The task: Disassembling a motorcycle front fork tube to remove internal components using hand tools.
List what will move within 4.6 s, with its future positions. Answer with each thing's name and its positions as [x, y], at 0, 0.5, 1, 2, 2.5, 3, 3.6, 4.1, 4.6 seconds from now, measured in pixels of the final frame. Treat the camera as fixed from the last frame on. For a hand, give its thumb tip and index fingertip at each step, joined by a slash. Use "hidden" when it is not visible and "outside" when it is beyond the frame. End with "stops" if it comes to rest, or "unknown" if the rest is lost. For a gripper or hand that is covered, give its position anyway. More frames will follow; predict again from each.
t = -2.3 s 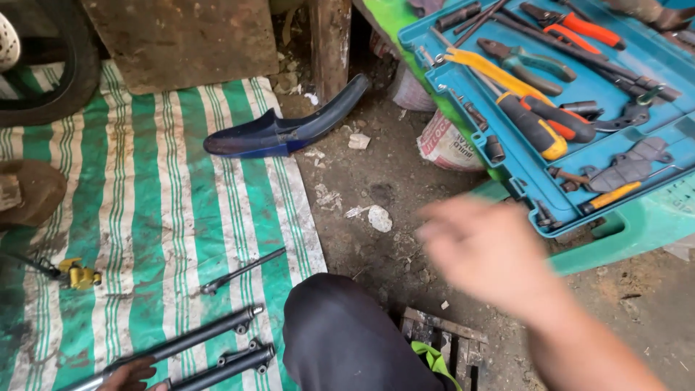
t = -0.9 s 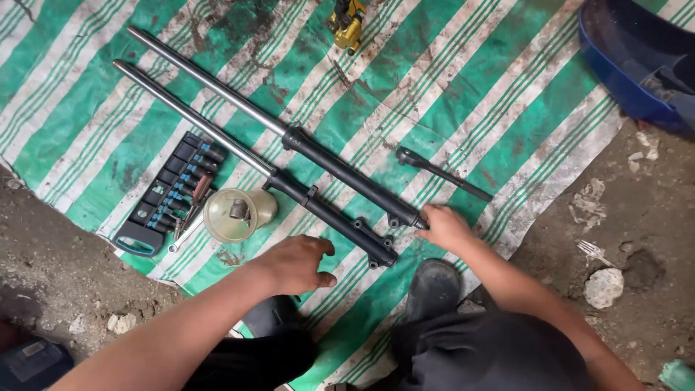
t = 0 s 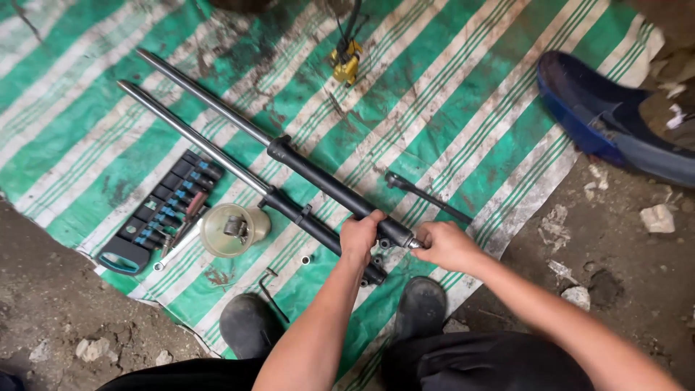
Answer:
black and chrome front fork leg: [287, 155] [272, 148] stops
silver socket bit with bolt: [416, 244] [399, 242] [401, 235] [390, 232] [391, 235] stops
left hand: [384, 215]/[373, 221] [341, 178]/[358, 196] [330, 168]/[349, 184] [324, 169]/[343, 184] stops
right hand: [415, 255]/[421, 245] [400, 243]/[399, 265] [388, 268]/[411, 247] [391, 254]/[399, 264] [394, 246]/[396, 270] [388, 249]/[392, 272] [383, 259]/[398, 249] [385, 261]/[396, 253] [382, 271]/[397, 250]

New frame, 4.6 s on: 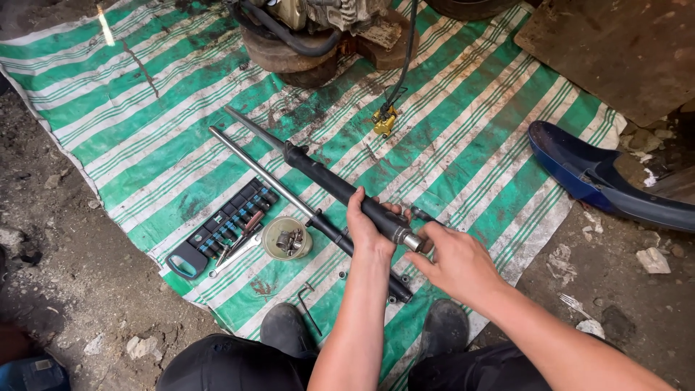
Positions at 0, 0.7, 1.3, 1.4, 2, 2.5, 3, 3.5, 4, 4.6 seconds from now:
right hand: [411, 261]/[422, 245] [414, 243]/[417, 262] [408, 247]/[418, 260] [410, 253]/[420, 245] [408, 255]/[419, 243] [405, 244]/[415, 255] [405, 255]/[419, 237] [401, 254]/[417, 241] [400, 260]/[415, 240] [403, 252]/[415, 249]

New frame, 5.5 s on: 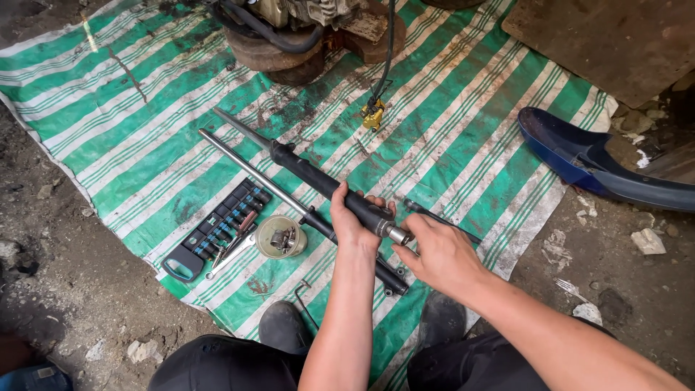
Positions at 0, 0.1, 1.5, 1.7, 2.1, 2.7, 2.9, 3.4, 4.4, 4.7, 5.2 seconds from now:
right hand: [400, 252]/[406, 232] [399, 244]/[411, 242] [401, 244]/[407, 245] [402, 255]/[409, 231] [400, 248]/[405, 245] [400, 256]/[406, 228] [401, 241]/[407, 243] [404, 237]/[408, 245] [402, 243]/[410, 246] [399, 252]/[410, 232] [403, 253]/[410, 234]

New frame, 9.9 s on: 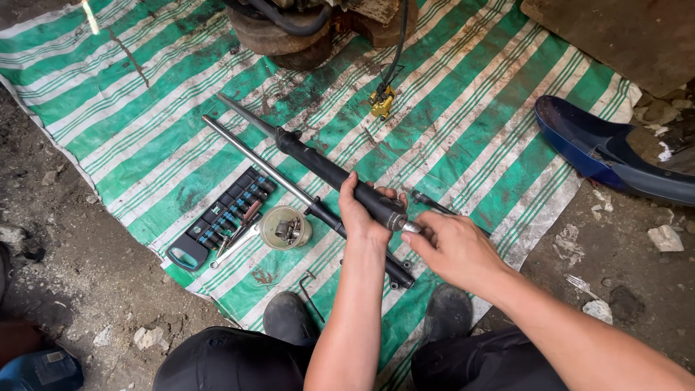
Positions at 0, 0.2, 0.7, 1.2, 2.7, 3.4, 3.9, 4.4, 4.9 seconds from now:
right hand: [412, 240]/[417, 235] [408, 250]/[419, 227] [409, 246]/[415, 223] [409, 244]/[415, 223] [415, 248]/[414, 218] [412, 238]/[418, 228] [408, 234]/[417, 231] [408, 236]/[412, 223] [406, 235]/[407, 222]

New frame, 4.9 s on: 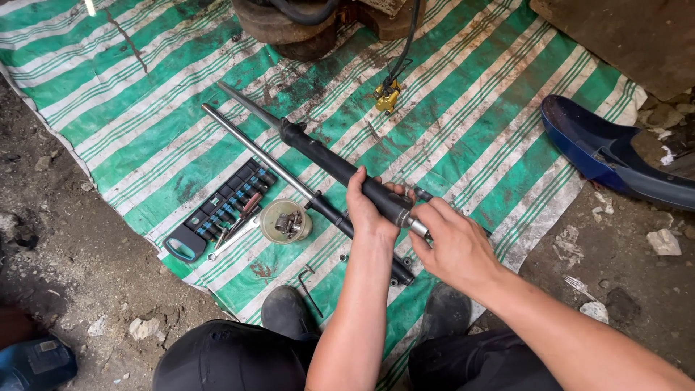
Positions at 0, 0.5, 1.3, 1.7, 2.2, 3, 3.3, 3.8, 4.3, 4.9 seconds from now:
black and chrome front fork leg: [311, 147] [311, 147] [311, 147] [308, 148] [310, 147] [312, 149] [311, 150] [316, 151] [315, 161] [313, 174]
silver socket bit with bolt: [419, 228] [421, 229] [430, 229] [437, 231] [451, 237] [451, 224] [450, 227] [448, 223] [450, 211] [447, 220]
left hand: [362, 163]/[376, 177] [363, 165]/[378, 178] [363, 165]/[378, 179] [361, 166]/[375, 178] [361, 164]/[376, 176] [363, 166]/[377, 179] [363, 166]/[377, 180] [376, 173]/[386, 187] [385, 187]/[390, 201] [353, 222]/[381, 227]
right hand: [412, 232]/[414, 219] [409, 232]/[417, 220] [424, 237]/[422, 222] [431, 242]/[427, 227] [442, 247]/[441, 231] [452, 233]/[443, 225] [454, 233]/[443, 225] [453, 228]/[443, 217] [456, 219]/[445, 209] [457, 227]/[445, 218]

